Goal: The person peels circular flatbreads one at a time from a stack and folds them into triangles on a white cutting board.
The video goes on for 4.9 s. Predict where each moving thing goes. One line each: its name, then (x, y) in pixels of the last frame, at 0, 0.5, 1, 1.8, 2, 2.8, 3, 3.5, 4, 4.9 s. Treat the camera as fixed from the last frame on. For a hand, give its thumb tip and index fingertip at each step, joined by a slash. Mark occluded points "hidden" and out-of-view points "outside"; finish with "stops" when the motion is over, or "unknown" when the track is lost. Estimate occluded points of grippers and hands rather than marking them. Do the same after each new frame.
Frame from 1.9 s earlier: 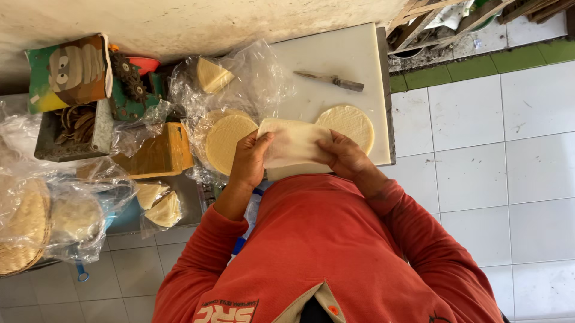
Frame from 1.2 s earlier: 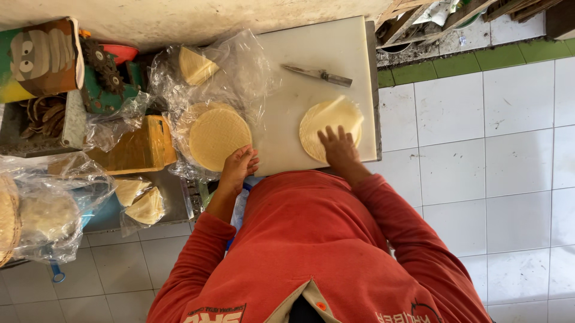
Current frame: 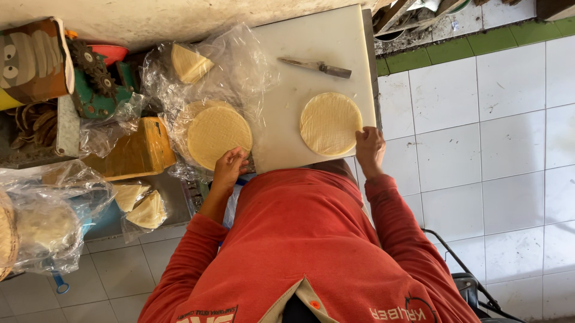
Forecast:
stack of round flatbreads: (219, 138) (219, 138) (219, 138) (219, 138) (224, 140) (244, 125) (236, 119) (241, 121) stops
left hand: (241, 152)/(241, 149) (237, 153)/(238, 149) (233, 155)/(233, 152) (212, 150)/(189, 141) (207, 147)/(188, 140) (236, 155)/(232, 150) (247, 164)/(240, 153) (237, 152)/(241, 148) (246, 159)/(246, 152) (242, 158)/(242, 152)
right hand: (358, 133)/(364, 130) (355, 131)/(362, 129) (359, 129)/(362, 130) (358, 129)/(363, 130) (343, 136)/(349, 133) (243, 140)/(241, 127) (246, 146)/(245, 131) (248, 156)/(247, 143) (253, 154)/(252, 149) (247, 151)/(251, 147)

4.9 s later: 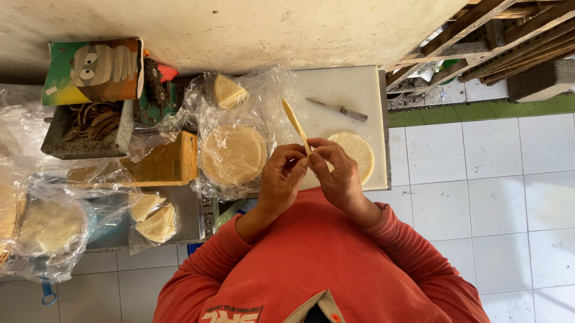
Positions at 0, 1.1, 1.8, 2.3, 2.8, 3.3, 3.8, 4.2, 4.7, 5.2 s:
stack of round flatbreads: (300, 135) (296, 137) (301, 139) (301, 152) (302, 152) (298, 152) (301, 148) (279, 140) (259, 145) (250, 139)
thin round flatbread: hidden hidden hidden (309, 159) (317, 152) (320, 152) (329, 147) (339, 144) (368, 160) (287, 161)
left hand: (307, 161)/(305, 156) (303, 160)/(302, 158) (304, 162)/(303, 158) (301, 157)/(299, 148) (295, 160)/(294, 153) (291, 148)/(293, 165) (281, 157)/(289, 166) (247, 142)/(258, 137) (227, 145)/(236, 138) (274, 139)/(300, 135)
right hand: (312, 155)/(314, 153) (311, 162)/(312, 163) (314, 157)/(319, 154) (316, 156)/(322, 147) (318, 154)/(321, 152) (326, 150)/(325, 148) (337, 137)/(335, 133) (365, 133)/(362, 130) (396, 142)/(393, 142) (298, 195)/(292, 188)

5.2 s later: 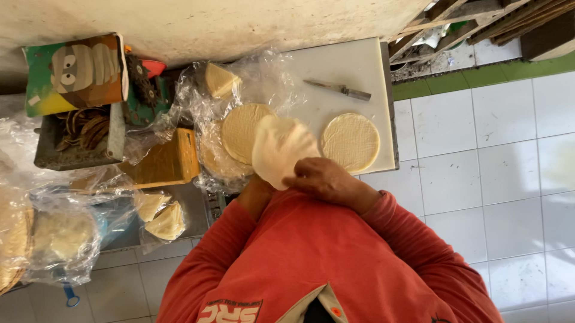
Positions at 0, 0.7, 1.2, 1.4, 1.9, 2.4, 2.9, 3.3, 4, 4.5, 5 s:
thin round flatbread: (285, 151) (296, 143) (342, 112) (319, 134) (317, 138) (315, 142) (338, 159) (347, 137) stops
left hand: (270, 129)/(298, 122) (259, 123)/(298, 115) (288, 120)/(320, 118) (282, 118)/(315, 114) (262, 130)/(318, 112) (271, 150)/(320, 126) (318, 152)/(323, 149) (325, 133)/(317, 126) (327, 141)/(316, 127) (284, 133)/(274, 126) (246, 127)/(218, 110)
right hand: (298, 185)/(291, 179) (333, 143)/(326, 144) (318, 153)/(316, 145) (312, 194)/(305, 174) (336, 162)/(329, 150) (333, 175)/(332, 167) (367, 143)/(361, 144) (376, 134)/(376, 132) (371, 146)/(378, 142) (372, 151)/(383, 143) (360, 162)/(369, 154)

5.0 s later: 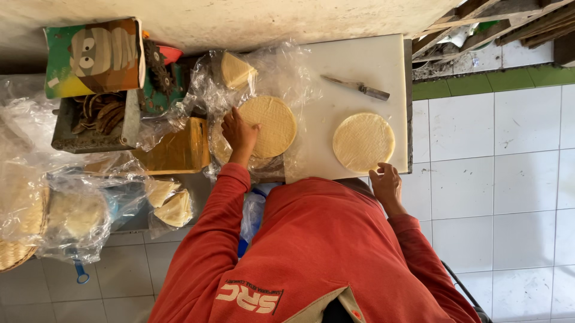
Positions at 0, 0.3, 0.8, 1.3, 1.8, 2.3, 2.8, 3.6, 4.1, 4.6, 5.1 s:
stack of round flatbreads: (266, 127) (265, 128) (282, 134) (289, 136) (292, 140) (293, 145) (296, 148) (291, 142) (302, 157) (300, 151) (300, 161)
thin round flatbread: hidden hidden hidden hidden hidden hidden hidden hidden (311, 175) (323, 156) (316, 168)
left hand: (258, 125)/(231, 106) (251, 119)/(244, 113) (264, 136)/(264, 132) (283, 172)/(288, 165) (287, 171)/(289, 169) (284, 169)/(289, 168) (297, 182)/(295, 171) (294, 176)/(296, 172) (293, 176)/(297, 170) (271, 164)/(271, 162) (287, 153)/(297, 166)
right hand: (370, 171)/(380, 164) (361, 168)/(368, 159) (287, 169)/(287, 143) (296, 171)/(296, 144) (296, 184)/(298, 172) (301, 179)/(299, 175) (302, 179)/(303, 175) (298, 187)/(305, 171) (310, 165)/(317, 150) (325, 147)/(327, 147) (312, 154)/(317, 153)

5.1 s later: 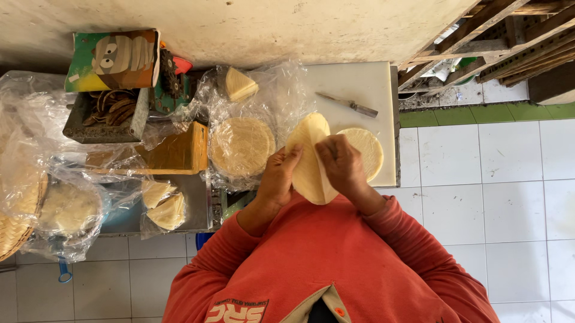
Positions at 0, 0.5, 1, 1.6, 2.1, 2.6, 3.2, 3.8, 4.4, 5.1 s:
stack of round flatbreads: (306, 158) (290, 155) (242, 155) (247, 155) (255, 152) (259, 149) (263, 146) (267, 145) (272, 144) (324, 129)
thin round flatbread: (323, 160) (342, 151) (404, 153) (357, 150) (358, 149) (360, 148) (359, 147) (359, 148) (366, 143) (383, 140)
left hand: (297, 144)/(305, 158) (262, 145)/(270, 141) (230, 146)/(234, 141) (230, 149)/(234, 143) (236, 147)/(241, 142) (240, 145)/(245, 139) (240, 144)/(246, 135) (243, 142)/(249, 134) (250, 141)/(256, 133) (308, 125)/(323, 120)
right hand: (320, 146)/(325, 146) (363, 132)/(360, 138) (402, 145)/(401, 150) (373, 142)/(375, 136) (374, 147)/(384, 137) (376, 147)/(378, 144) (376, 149)/(383, 147) (381, 151)/(380, 151) (389, 149)/(384, 143) (328, 181)/(314, 164)

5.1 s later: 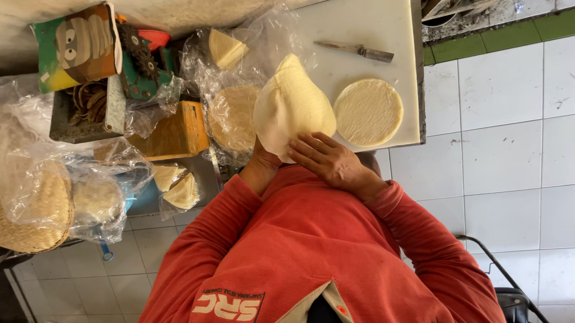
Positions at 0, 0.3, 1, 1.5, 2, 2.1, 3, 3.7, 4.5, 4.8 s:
stack of round flatbreads: (301, 106) (303, 101) (256, 130) (250, 130) (259, 128) (261, 128) (275, 123) (276, 114) (276, 116) (284, 127)
thin round flatbread: (279, 118) (276, 119) (415, 129) (375, 112) stops
left hand: (285, 102)/(303, 93) (283, 106)/(299, 95) (230, 129)/(238, 118) (223, 129)/(232, 118) (232, 128)/(241, 117) (234, 127)/(243, 117) (249, 119)/(262, 109) (273, 131)/(276, 129) (273, 128)/(279, 127) (274, 127)/(272, 132)
right hand: (308, 165)/(289, 149) (303, 162)/(292, 151) (425, 122)/(420, 117) (361, 140)/(356, 129) (356, 139)/(352, 130) (356, 139)/(353, 130) (329, 143)/(333, 128) (286, 138)/(281, 123) (289, 133)/(288, 131) (297, 126)/(294, 123)

